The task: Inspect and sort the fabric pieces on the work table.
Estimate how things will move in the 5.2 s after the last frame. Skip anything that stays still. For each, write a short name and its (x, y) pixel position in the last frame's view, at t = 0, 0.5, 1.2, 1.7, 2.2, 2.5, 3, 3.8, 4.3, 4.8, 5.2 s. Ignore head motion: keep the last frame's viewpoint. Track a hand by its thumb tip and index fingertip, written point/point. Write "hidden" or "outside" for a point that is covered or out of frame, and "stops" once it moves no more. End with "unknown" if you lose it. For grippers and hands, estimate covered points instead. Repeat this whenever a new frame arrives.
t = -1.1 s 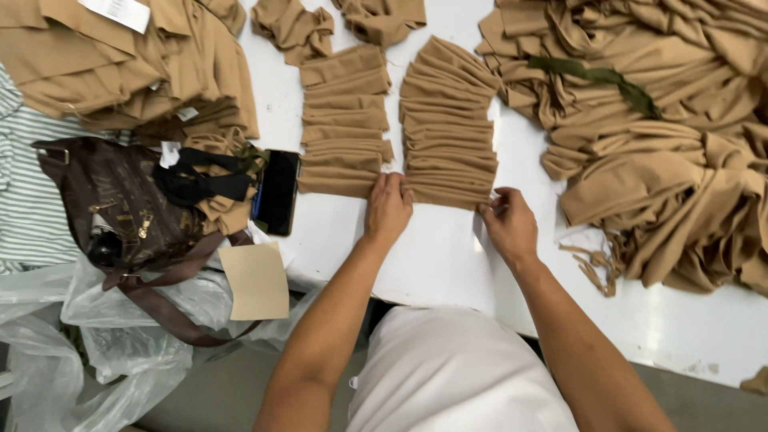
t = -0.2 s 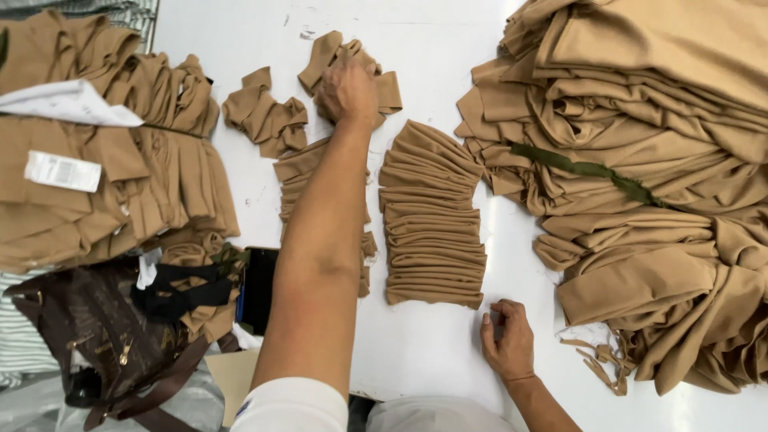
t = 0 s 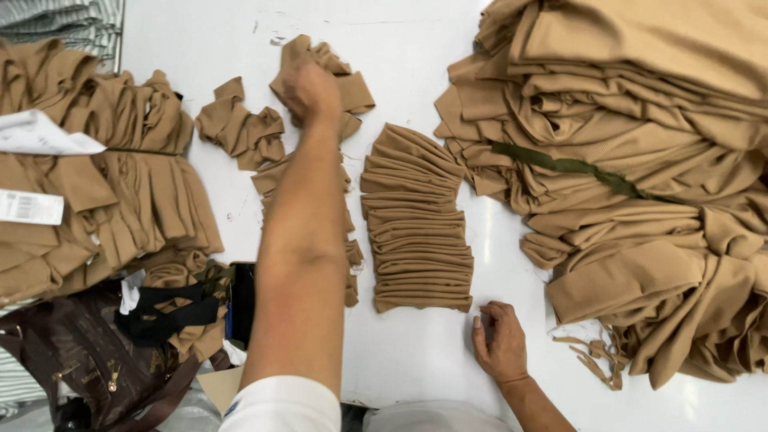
tan ribbed fabric band: (310, 67) (267, 33) outside outside outside outside outside outside outside outside outside
left hand: (296, 57)/(321, 68) outside (469, 420)/(477, 426) outside outside outside outside (512, 431)/outside outside (477, 408)/(478, 411) outside
right hand: (478, 320)/(484, 308) (482, 316)/(485, 307) outside/(502, 378) outside outside outside outside outside outside (587, 422)/(574, 430) (641, 426)/outside

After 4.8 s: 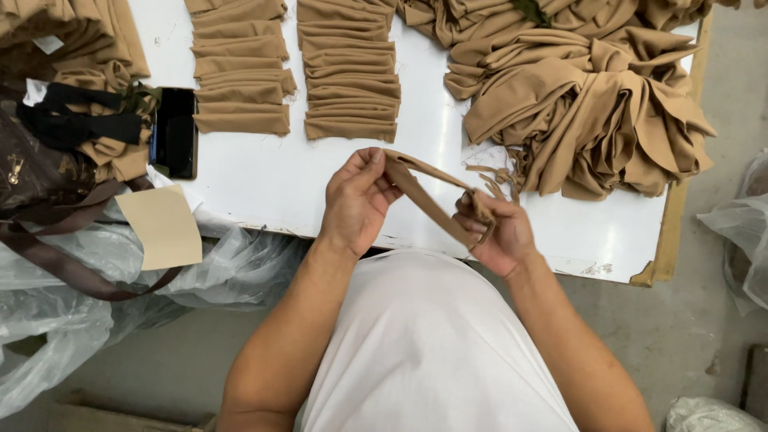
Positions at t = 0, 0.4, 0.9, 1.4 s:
tan ribbed fabric band: (438, 198) (461, 208) (445, 207) (415, 219)
left hand: (381, 151)/(383, 157) (412, 214)/(418, 194) (383, 181)/(390, 164) (378, 208)/(375, 184)
right hand: (479, 197)/(468, 202) (516, 175)/(509, 185) (498, 191)/(492, 191) (454, 221)/(467, 226)

